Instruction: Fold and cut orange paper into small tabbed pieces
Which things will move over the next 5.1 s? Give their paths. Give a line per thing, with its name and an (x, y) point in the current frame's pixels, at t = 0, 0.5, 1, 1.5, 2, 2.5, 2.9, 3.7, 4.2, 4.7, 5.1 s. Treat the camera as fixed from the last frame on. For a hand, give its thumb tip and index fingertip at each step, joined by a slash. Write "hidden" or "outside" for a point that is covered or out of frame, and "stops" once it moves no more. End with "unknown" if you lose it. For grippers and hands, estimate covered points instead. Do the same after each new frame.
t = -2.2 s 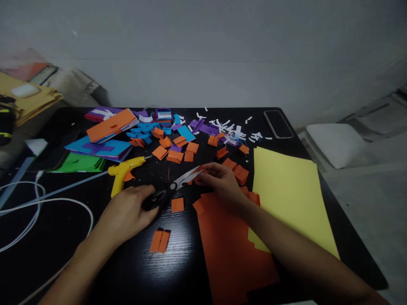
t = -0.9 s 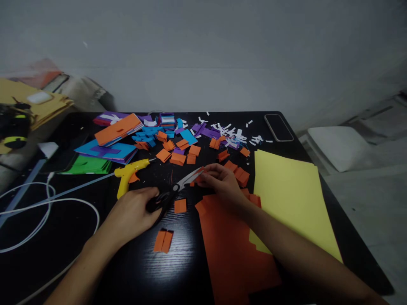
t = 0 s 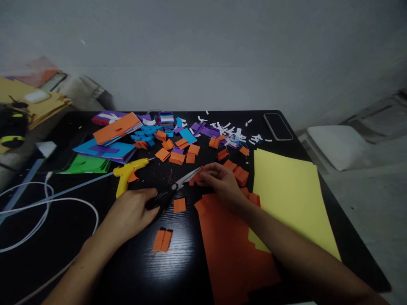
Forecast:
black-handled scissors: (174, 187) (172, 184) (176, 187) (176, 187) (176, 186) (176, 187) (176, 186) (171, 179) (165, 173) (154, 169) (159, 172)
orange tabbed paper strip: (198, 175) (198, 175) (198, 173) (199, 173) (199, 173) (198, 174) (199, 175) (197, 175) (194, 179) (181, 195) (182, 198)
left hand: (161, 202)/(152, 210) (163, 200)/(151, 210) (161, 204)/(157, 203) (162, 204)/(157, 203) (161, 202)/(156, 205) (163, 201)/(156, 204) (162, 201)/(155, 205) (164, 196)/(152, 206) (176, 192)/(166, 197) (176, 192)/(171, 194) (178, 197)/(171, 195)
right hand: (200, 173)/(203, 171) (200, 173)/(203, 170) (199, 174)/(200, 171) (200, 175)/(200, 172) (200, 175)/(201, 172) (199, 175)/(201, 172) (199, 175)/(201, 173) (198, 175)/(201, 172) (194, 180)/(198, 177) (188, 210)/(178, 206) (181, 202)/(182, 190)

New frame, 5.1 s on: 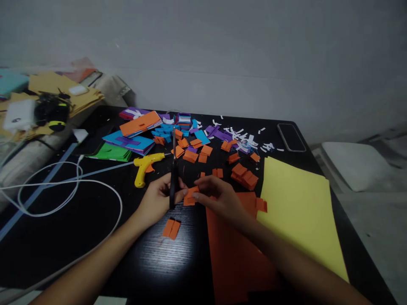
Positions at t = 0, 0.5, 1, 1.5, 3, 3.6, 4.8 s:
black-handled scissors: (174, 166) (178, 169) (188, 177) (191, 182) (191, 180) (189, 178) (189, 169)
orange tabbed paper strip: (193, 192) (198, 187) (210, 169) (216, 166) (216, 168) (213, 168) (194, 189)
left hand: (189, 191)/(182, 189) (193, 195)/(186, 192) (180, 195)/(169, 196) (181, 196)/(172, 196) (175, 194)/(170, 197) (177, 193)/(170, 198) (187, 194)/(191, 190)
right hand: (192, 196)/(194, 185) (198, 188)/(203, 184) (213, 172)/(216, 167) (217, 168)/(220, 164) (216, 168)/(218, 166) (215, 167)/(218, 166) (194, 195)/(195, 191)

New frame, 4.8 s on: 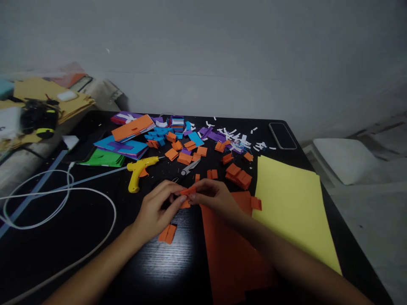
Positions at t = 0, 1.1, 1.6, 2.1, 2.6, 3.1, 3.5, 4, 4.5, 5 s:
orange tabbed paper strip: (188, 191) (188, 188) (192, 190) (192, 191) (200, 197) (197, 199) (206, 175) (198, 198) (194, 194) (192, 191)
orange folded paper with two flaps: (167, 233) (167, 233) (167, 233) (167, 233) (167, 233) (167, 233) (167, 233) (167, 233) (170, 245) (167, 244)
small orange folded paper square: (185, 203) (185, 203) (185, 203) (185, 203) (185, 203) (179, 205) (182, 208) (191, 175) stops
left hand: (181, 197)/(186, 193) (183, 191)/(182, 184) (185, 195)/(186, 198) (185, 194)/(185, 203) (184, 196)/(185, 201) (168, 182)/(169, 184) (182, 201)/(179, 209) (178, 200)/(187, 199) (176, 236)/(173, 229) (145, 170)/(136, 177)
right hand: (189, 198)/(190, 193) (189, 200)/(193, 187) (191, 201)/(194, 181) (185, 201)/(190, 190) (202, 199)/(198, 193) (204, 197)/(201, 196) (205, 174)/(205, 169) (199, 199)/(191, 197) (195, 193)/(191, 189) (198, 191)/(192, 191)

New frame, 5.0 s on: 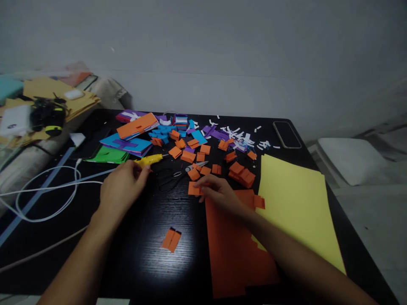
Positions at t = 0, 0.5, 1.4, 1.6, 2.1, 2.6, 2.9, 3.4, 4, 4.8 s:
yellow glue gun: (145, 162) (144, 159) (164, 174) (167, 177) (170, 179) (170, 178) (166, 176) (167, 179) (169, 180) (140, 166)
orange tabbed paper strip: (196, 188) (197, 188) (201, 184) (201, 184) (201, 183) (201, 183) (201, 181) (202, 180) (202, 179) (198, 188)
left hand: (149, 167)/(141, 173) (147, 164)/(140, 170) (177, 185)/(174, 184) (174, 184)/(174, 190) (176, 185)/(172, 193) (176, 184)/(169, 193) (172, 183)/(167, 190) (172, 185)/(170, 190) (174, 186)/(168, 194) (150, 173)/(138, 189)
right hand: (201, 188)/(195, 188) (196, 190)/(197, 188) (198, 186)/(202, 180) (199, 186)/(202, 179) (198, 187)/(202, 178) (199, 187)/(202, 177) (199, 186)/(203, 176) (199, 186)/(203, 174) (199, 187)/(203, 174) (197, 196)/(196, 183)

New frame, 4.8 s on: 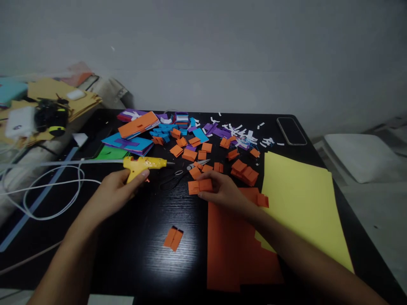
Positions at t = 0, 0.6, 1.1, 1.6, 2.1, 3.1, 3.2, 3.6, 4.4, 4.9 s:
yellow glue gun: (141, 165) (122, 176) (126, 178) stops
orange tabbed paper strip: (200, 186) (199, 195) stops
orange folded paper with two flaps: (173, 238) (173, 238) (175, 239) (176, 230) (195, 223) (193, 195) (193, 195) stops
left hand: (151, 172)/(140, 188) (134, 179)/(121, 201) (166, 236)/(175, 224) (183, 234)/(181, 232) (188, 226)/(195, 227) (192, 207)/(191, 198) (192, 206)/(191, 197) (193, 206)/(193, 198) (193, 205)/(195, 201) (190, 204)/(194, 203)
right hand: (199, 195)/(198, 182) (204, 201)/(196, 193) (204, 203)/(201, 203) (184, 252)/(184, 237) (191, 229)/(199, 220) (207, 199)/(202, 202) (206, 200)/(201, 204) stops

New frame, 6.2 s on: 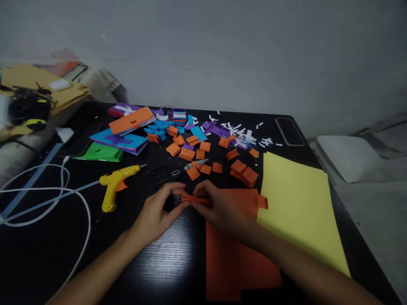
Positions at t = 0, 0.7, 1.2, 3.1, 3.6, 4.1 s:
left hand: (186, 203)/(184, 187) (184, 205)/(190, 202) (186, 202)/(188, 199) (106, 138)/(77, 135) (100, 134)/(78, 142) unknown
right hand: (194, 203)/(194, 197) (190, 202)/(187, 202) (189, 205)/(189, 200) (195, 192)/(203, 198) stops

